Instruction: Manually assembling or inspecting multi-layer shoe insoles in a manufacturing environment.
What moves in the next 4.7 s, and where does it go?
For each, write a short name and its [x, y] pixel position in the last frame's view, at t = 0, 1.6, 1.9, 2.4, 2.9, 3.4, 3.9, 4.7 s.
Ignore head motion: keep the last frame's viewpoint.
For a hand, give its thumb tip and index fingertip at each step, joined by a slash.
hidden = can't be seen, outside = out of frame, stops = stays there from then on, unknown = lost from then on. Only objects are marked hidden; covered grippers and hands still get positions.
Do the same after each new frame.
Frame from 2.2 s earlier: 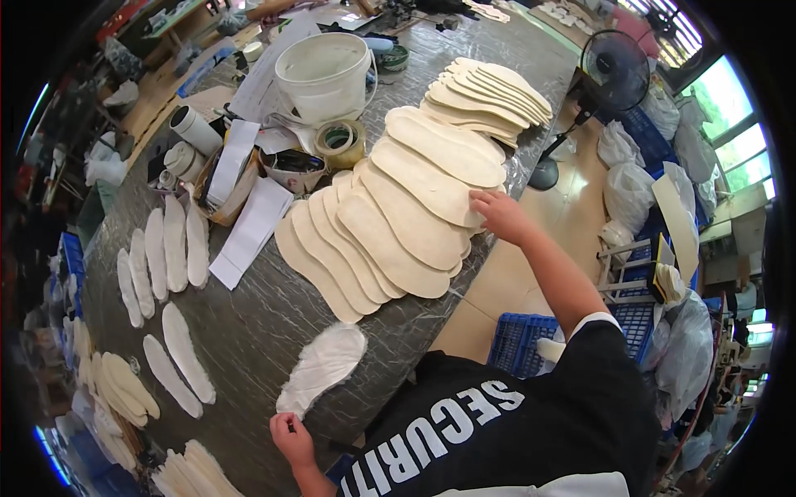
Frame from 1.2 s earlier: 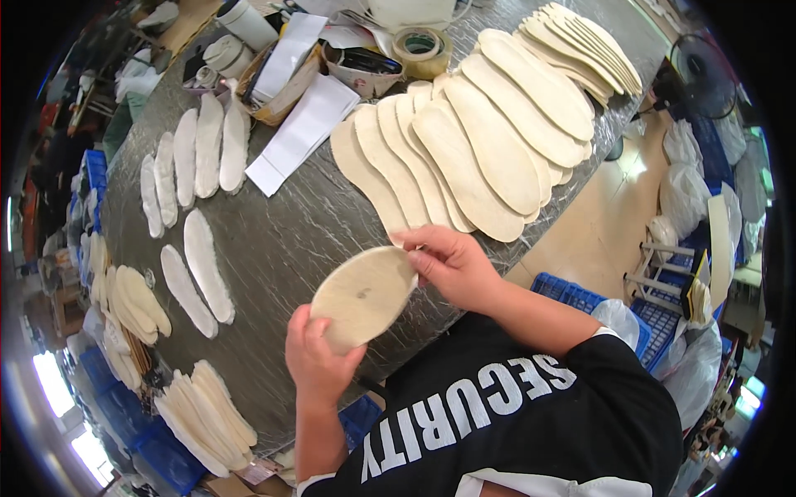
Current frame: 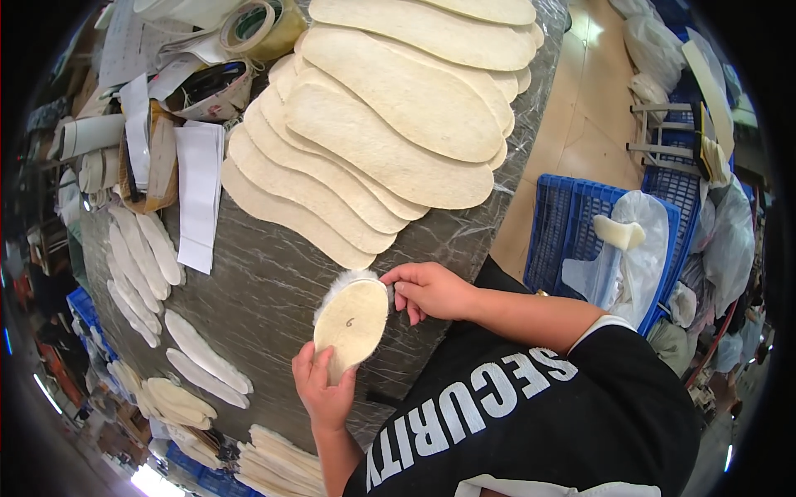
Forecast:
beige felt insole marked 6: [350, 326] [351, 319] [350, 319] [352, 317] [357, 317] [385, 327] [377, 336] [383, 333]
white fleece insole layer: [336, 288] [336, 288] [336, 288] [336, 288] [336, 288] [355, 317] [354, 331] [358, 335]
left hand: [347, 371]/[329, 351] [343, 365]/[329, 343] [347, 362]/[328, 342] [351, 361]/[329, 341] [355, 362]/[336, 342] [393, 369]/[364, 350] [365, 365]/[360, 342] [372, 372]/[375, 358]
right hand: [396, 290]/[380, 287] [398, 290]/[381, 285] [407, 314]/[395, 308] [404, 318]/[387, 313] [395, 317]/[386, 315] [426, 302]/[427, 290] [398, 302]/[382, 285] [385, 298]/[392, 299]

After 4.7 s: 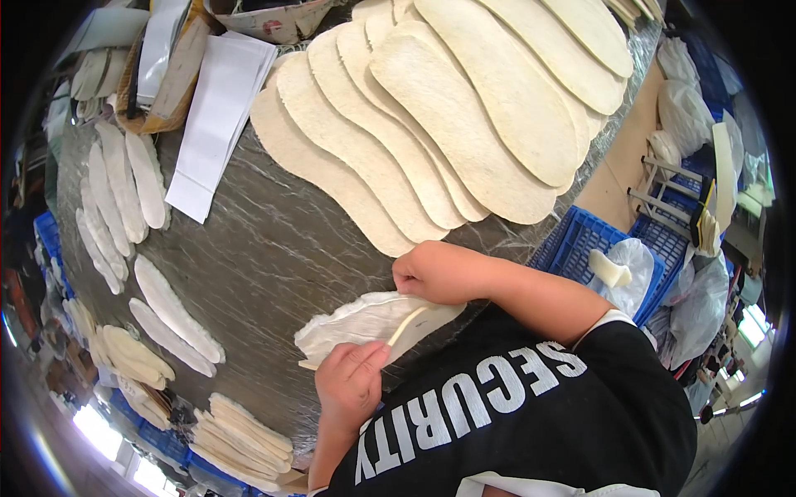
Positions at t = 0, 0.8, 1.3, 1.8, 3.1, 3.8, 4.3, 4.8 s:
beige felt insole marked 6: [408, 331] [412, 333] [409, 344] [416, 344] [423, 345] [432, 339] [437, 339] [440, 337]
white fleece insole layer: [361, 321] [370, 320] [382, 312] [395, 318] [412, 321] [410, 318] [408, 315] [417, 312]
left hand: [376, 365]/[387, 352] [380, 365]/[387, 350] [383, 381]/[396, 370] [386, 371]/[391, 366] [402, 353]/[403, 343] [417, 347]/[419, 339] [419, 343]/[419, 337] [432, 338]/[426, 335]
right hand: [406, 289]/[410, 291] [427, 302]/[431, 300] [424, 298]/[434, 302] [432, 304]/[440, 306] [461, 342]/[439, 322] unknown

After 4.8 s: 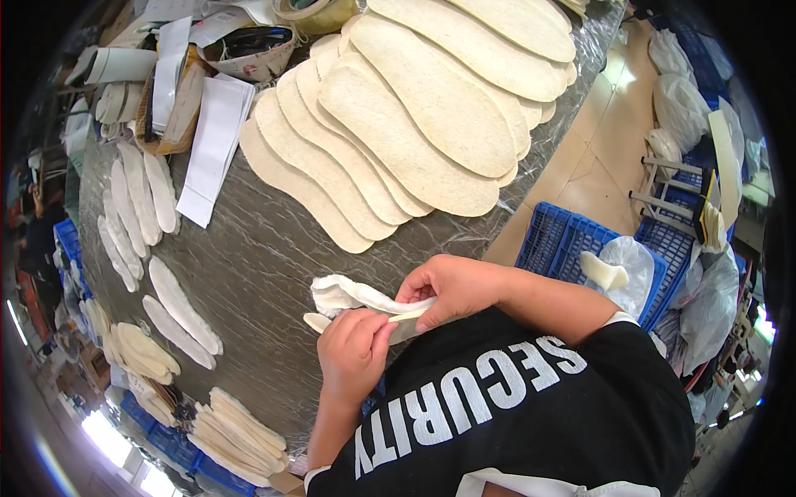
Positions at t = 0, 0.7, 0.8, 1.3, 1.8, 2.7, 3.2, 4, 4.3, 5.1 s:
beige felt insole marked 6: [398, 326] [402, 319] [403, 318] [406, 312] [408, 334] [372, 298] [368, 304] [365, 321] [369, 312] [367, 314]
white fleece insole layer: [363, 294] [376, 290] [377, 290] [379, 286] [381, 316] [397, 327] [350, 310] [321, 360] [297, 377] [297, 377]
left hand: [391, 326]/[383, 322] [388, 318]/[381, 316] [389, 316]/[382, 314] [392, 313]/[385, 312] [359, 351]/[358, 333] [335, 342]/[335, 337] [341, 336]/[336, 327] [355, 328]/[348, 321] [340, 338]/[327, 337] [365, 336]/[358, 336]
right hand: [420, 334]/[403, 314] [433, 313]/[417, 303] [433, 311]/[416, 302] [436, 309]/[416, 299] [402, 310]/[384, 305] [409, 252]/[398, 242] [403, 291]/[388, 277] [341, 312]/[341, 310] [344, 303]/[345, 301] [339, 310]/[342, 306]

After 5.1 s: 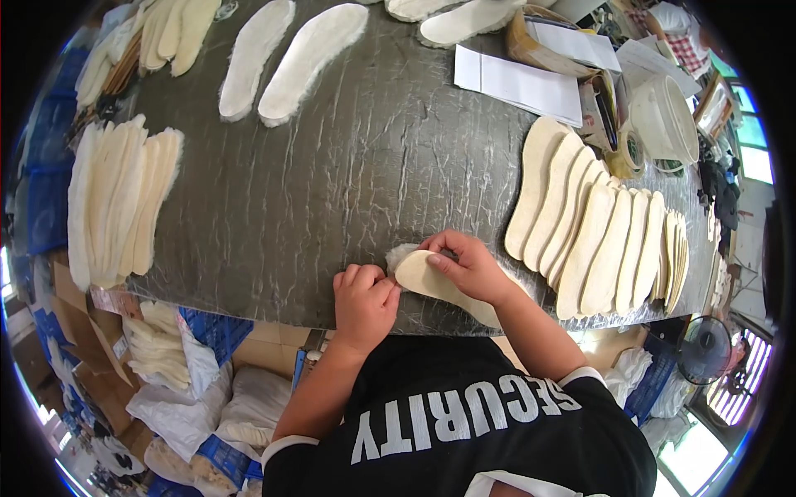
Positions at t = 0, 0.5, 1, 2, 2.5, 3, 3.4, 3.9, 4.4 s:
beige felt insole marked 6: [448, 286] [445, 289] [455, 292] [461, 291] [460, 292] [465, 287] [442, 297] [434, 317] [431, 321]
white fleece insole layer: [400, 257] [402, 255] [420, 254] [435, 250] [442, 250] [445, 243] [449, 271] [441, 301] [442, 305]
left hand: [396, 292]/[394, 286] [392, 282]/[388, 278] [401, 283]/[401, 283] [414, 283]/[416, 284] [410, 278]/[417, 274] [425, 282]/[424, 275] [424, 307]/[411, 277] [418, 329]/[413, 306] [411, 326]/[402, 319]
right hand: [430, 257]/[431, 257] [428, 270]/[434, 264] [441, 269]/[446, 267] [455, 262]/[459, 260] [462, 269]/[461, 267] [462, 258]/[467, 259] [446, 301]/[455, 294] [435, 324]/[442, 315] [426, 331]/[433, 319]

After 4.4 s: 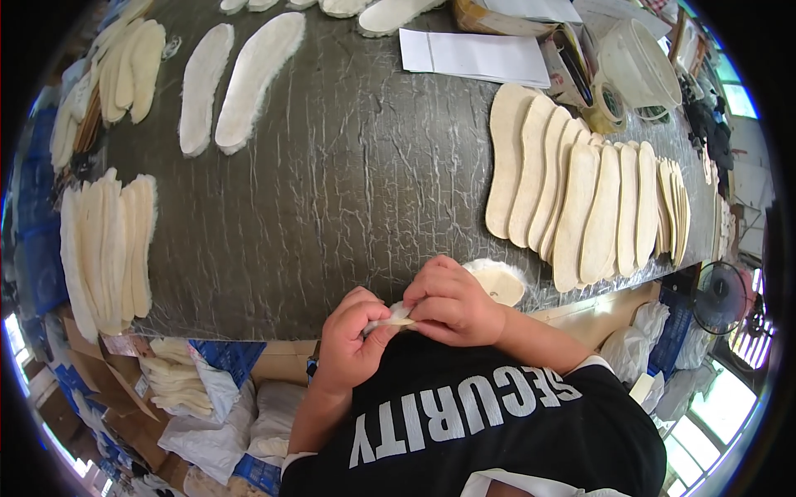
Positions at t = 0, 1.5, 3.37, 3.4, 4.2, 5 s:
beige felt insole marked 6: [417, 318] [414, 239] [392, 255] [392, 255] [403, 315] [415, 295]
white fleece insole layer: [400, 311] [390, 235] [414, 249] [413, 254] [410, 322] [422, 314]
left hand: [398, 326]/[387, 320] [388, 320]/[373, 320] [377, 299]/[384, 295] [372, 300]/[381, 293] [370, 312]/[389, 316] [373, 310]/[372, 298]
right hand: [414, 328]/[417, 316] [420, 304]/[427, 268] [431, 288]/[433, 270] [437, 280]/[436, 264] [445, 299]/[449, 298] [439, 309]/[438, 298]

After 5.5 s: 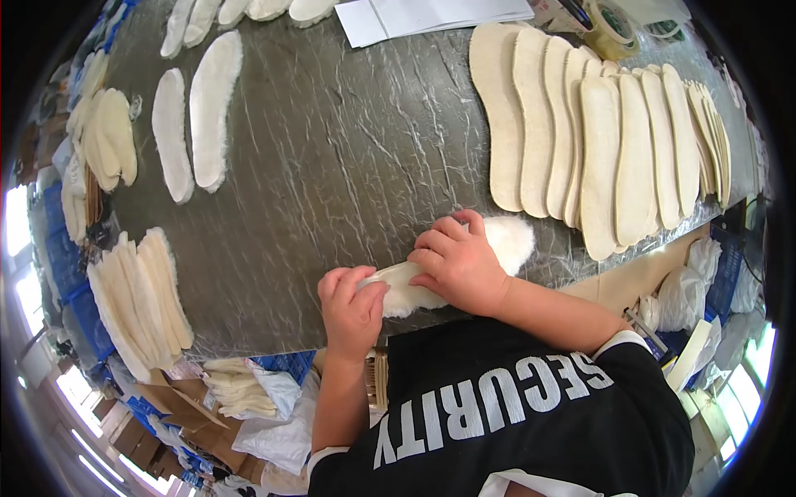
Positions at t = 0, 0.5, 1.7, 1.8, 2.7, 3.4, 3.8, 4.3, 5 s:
beige felt insole marked 6: [404, 268] [405, 278] [405, 281] [405, 280] [403, 278] [412, 270] [422, 274] [422, 274] hidden
left hand: [381, 292]/[381, 286] [381, 299]/[378, 290] [388, 301]/[391, 295] [389, 301]/[393, 293] [379, 292]/[381, 282] [385, 301]/[382, 286] [434, 334]/[439, 308] [425, 326]/[425, 303] [417, 330]/[407, 279]
right hand: [418, 284]/[419, 261] [429, 290]/[423, 279] [425, 298]/[420, 284] [423, 296]/[420, 284] [422, 290]/[420, 282] [433, 289]/[431, 283] [450, 319]/[438, 290] [457, 312]/[442, 293] [438, 325]/[421, 259]

